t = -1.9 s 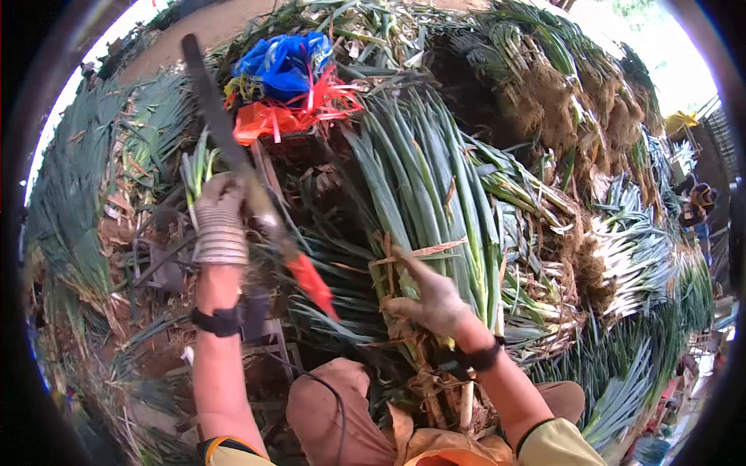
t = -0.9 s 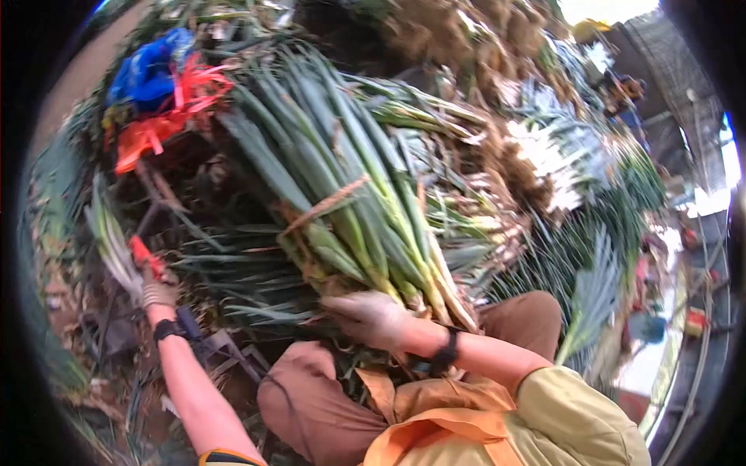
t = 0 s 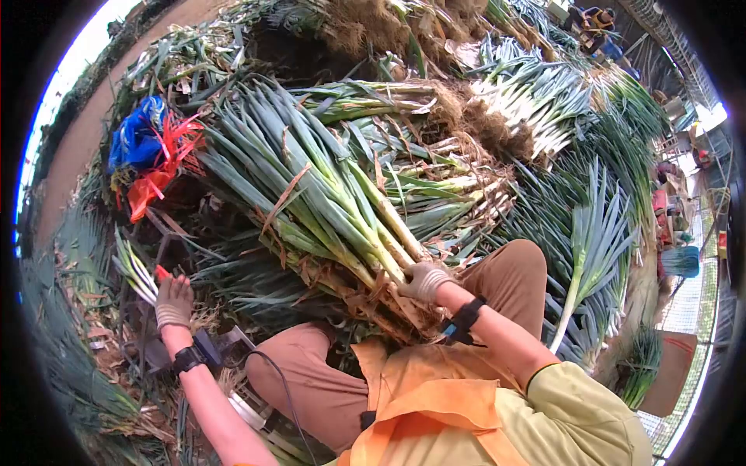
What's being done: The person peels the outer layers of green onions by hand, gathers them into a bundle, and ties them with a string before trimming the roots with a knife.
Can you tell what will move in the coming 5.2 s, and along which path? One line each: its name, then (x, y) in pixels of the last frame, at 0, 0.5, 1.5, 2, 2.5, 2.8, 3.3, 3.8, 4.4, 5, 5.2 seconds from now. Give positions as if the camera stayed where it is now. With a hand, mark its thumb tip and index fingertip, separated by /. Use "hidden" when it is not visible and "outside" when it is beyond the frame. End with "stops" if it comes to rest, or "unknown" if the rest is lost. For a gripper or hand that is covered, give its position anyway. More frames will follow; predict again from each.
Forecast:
green onion with roots: (367, 239) (362, 268) (377, 276) (336, 278) (341, 293) (330, 273) (255, 230) (221, 228) (273, 245) (391, 305) (373, 330)
dried brown leaf tie: (287, 196) (287, 196) (287, 196) hidden hidden hidden hidden hidden hidden (363, 107) (472, 128)
left hand: (164, 282)/(170, 274) (399, 300)/(409, 302) (376, 290)/(383, 286) (334, 282)/(341, 286) (317, 284)/(330, 283) (296, 240)/(310, 238) (165, 201)/(184, 196) (151, 209)/(147, 203) (222, 216)/(232, 204) (444, 296)/(430, 266) (419, 335)/(409, 303)
right hand: (400, 286)/(406, 276) (419, 320)/(408, 311) (425, 352)/(418, 332) (416, 346)/(416, 325) (425, 355)/(420, 329) (430, 344)/(420, 333) (475, 313)/(470, 285) (517, 385)/(510, 383) (440, 367)/(432, 359) (390, 114)/(373, 109) (486, 102)/(471, 98)

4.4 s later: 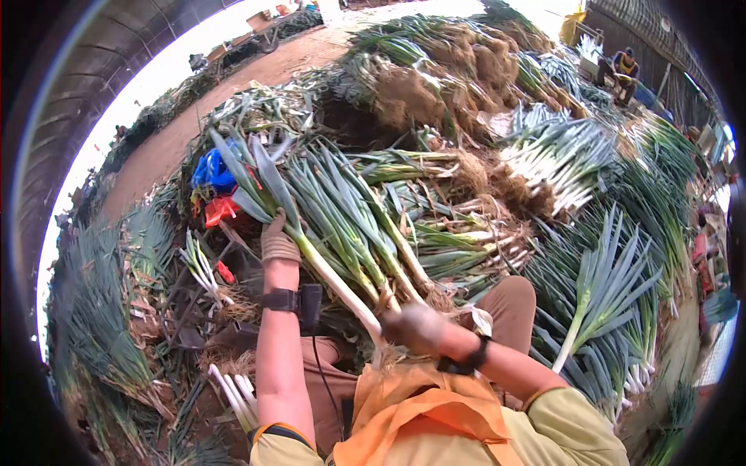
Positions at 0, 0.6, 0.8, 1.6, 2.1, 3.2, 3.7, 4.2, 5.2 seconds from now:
green onion with roots: (307, 248) (373, 284) (353, 295) (390, 249) (409, 252) (317, 266) (528, 132) hidden hidden
green onion with roots: hidden hidden hidden (414, 263) (414, 263) (414, 263) (414, 263) (414, 263) (389, 243)
dried brown leaf tie: hidden (381, 164) (458, 177) (438, 248) stops
left hand: (275, 208)/(282, 205) (366, 243)/(369, 236) (347, 260)/(353, 252) (395, 330)/(394, 328) (378, 226)/(388, 223) (284, 224)/(297, 233) (489, 193)/(479, 165) (384, 315)/(385, 316) (380, 236)/(394, 236)
right hand: (393, 339)/(389, 332) (383, 166)/(374, 163) (446, 152)/(437, 151) (424, 296)/(415, 303) (457, 348)/(438, 332) (463, 341)/(462, 307) (500, 217)/(494, 217) (430, 272)/(434, 273) (425, 361)/(434, 345)

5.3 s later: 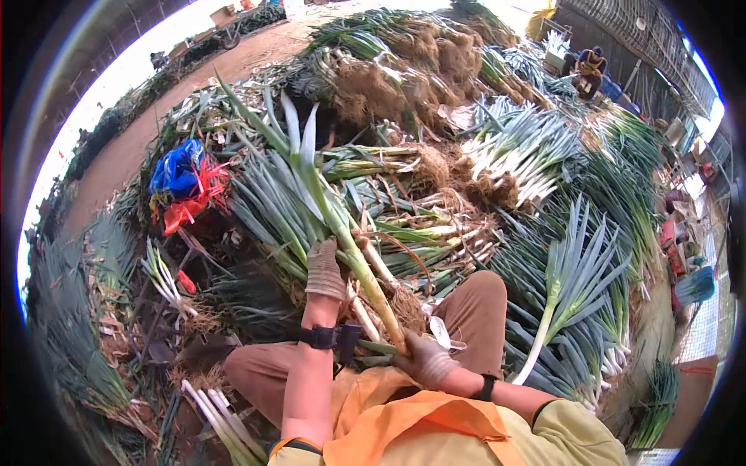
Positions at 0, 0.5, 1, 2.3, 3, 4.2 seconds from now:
green onion with roots: (344, 242) (326, 272) (314, 267) (302, 306) (218, 248) (225, 274)
left hand: (336, 242)/(351, 238) (318, 274)/(335, 281) (316, 261)/(328, 263) (285, 281)/(294, 284) (180, 189)/(179, 195) (165, 214)/(178, 205)
right hand: (394, 356)/(400, 337) (373, 345)/(370, 344) (398, 359)/(390, 359) (372, 368)/(368, 362) (388, 344)/(384, 340) (401, 330)/(394, 336)

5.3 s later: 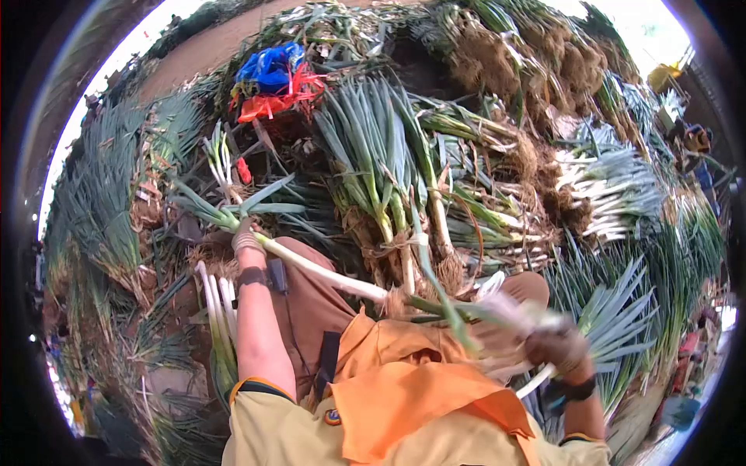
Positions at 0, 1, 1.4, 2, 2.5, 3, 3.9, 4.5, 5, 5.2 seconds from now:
green onion with roots: (277, 248) (368, 206) (363, 195) (331, 193) (253, 179) (330, 219) (619, 174) hidden hidden hidden
thick green onion with roots: (431, 186) (431, 186) (431, 186) (431, 186) (431, 186) (431, 186) (431, 186) (435, 177) (424, 206) (411, 215)
left hand: (249, 215)/(250, 221) (344, 170)/(360, 158) (344, 150)/(349, 146) (260, 126)/(279, 123) (191, 132)/(196, 118) (266, 156)/(273, 162) (404, 261)/(405, 256) (409, 233)/(412, 237) (427, 240)/(429, 243) (407, 244)/(414, 255)
right hand: (523, 334)/(518, 331) (426, 296)/(426, 272) (427, 273)/(429, 265) (582, 283)/(580, 280) (490, 319)/(489, 313) (436, 295)/(436, 275) (519, 198)/(521, 199) (444, 221)/(456, 228) (422, 289)/(433, 290) (423, 301)/(427, 298)

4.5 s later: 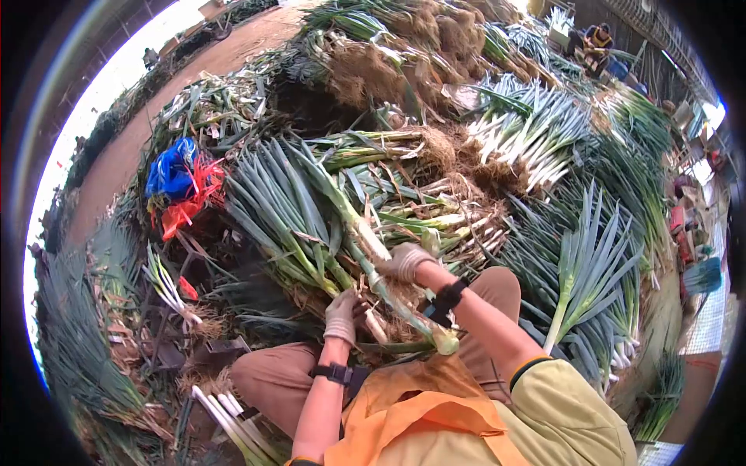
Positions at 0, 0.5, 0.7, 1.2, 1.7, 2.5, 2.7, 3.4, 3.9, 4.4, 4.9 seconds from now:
thick green onion with roots: (356, 224) (356, 259) (347, 275) (351, 281) (318, 256) (326, 285) (341, 279) (301, 276) (253, 315) (269, 336) (256, 327)
left hand: (354, 293)/(359, 293) (373, 291)/(377, 291) (353, 310)/(366, 316) (365, 365)/(378, 363) (294, 315)/(297, 283) (301, 301)/(320, 287) (350, 318)/(355, 315) (266, 257)/(285, 254) (207, 297)/(224, 292) (213, 308)/(226, 307) (210, 307)/(221, 309)
right hand: (379, 268)/(396, 265) (387, 343)/(399, 337) (398, 346)/(401, 339) (341, 302)/(342, 307) (329, 309)/(326, 300) (375, 375)/(358, 353) (372, 382)/(363, 367) (373, 341)/(364, 321) (376, 380)/(362, 376) (430, 398)/(416, 391) (544, 354)/(536, 354)

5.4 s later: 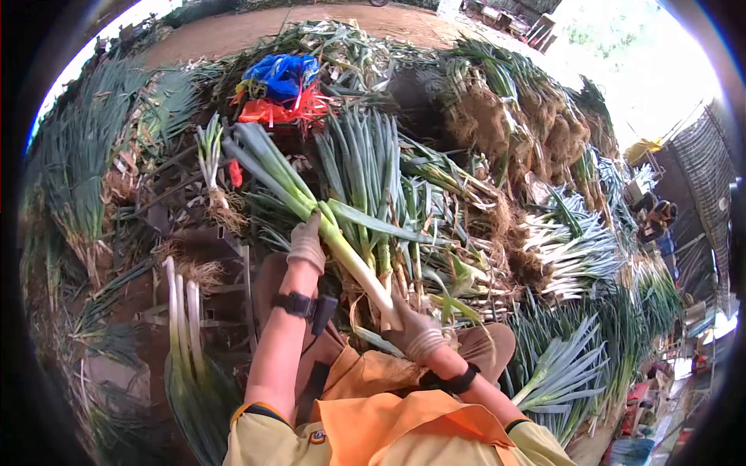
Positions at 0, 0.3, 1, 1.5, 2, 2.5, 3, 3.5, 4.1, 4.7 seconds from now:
thick green onion with roots: (332, 235) (390, 263) (379, 222) (370, 265) (370, 266) (348, 241) (284, 223) (341, 263) (350, 263) (337, 259)
left hand: (311, 208)/(320, 211) (348, 232)/(382, 231) (393, 235)/(394, 235) (364, 270)/(374, 274) (386, 298)/(387, 299) (348, 201)/(348, 191) (283, 177)/(275, 183) (322, 210)/(327, 216) (348, 220)/(339, 222) (305, 196)/(307, 200)
right hand: (386, 338)/(398, 297) (442, 384)/(437, 359) (395, 346)/(394, 326) (391, 348)/(389, 345) (396, 352)/(388, 348) (414, 308)/(402, 305) (484, 359)/(486, 350) (403, 375)/(389, 351) (405, 368)/(405, 357) (437, 387)/(433, 379)

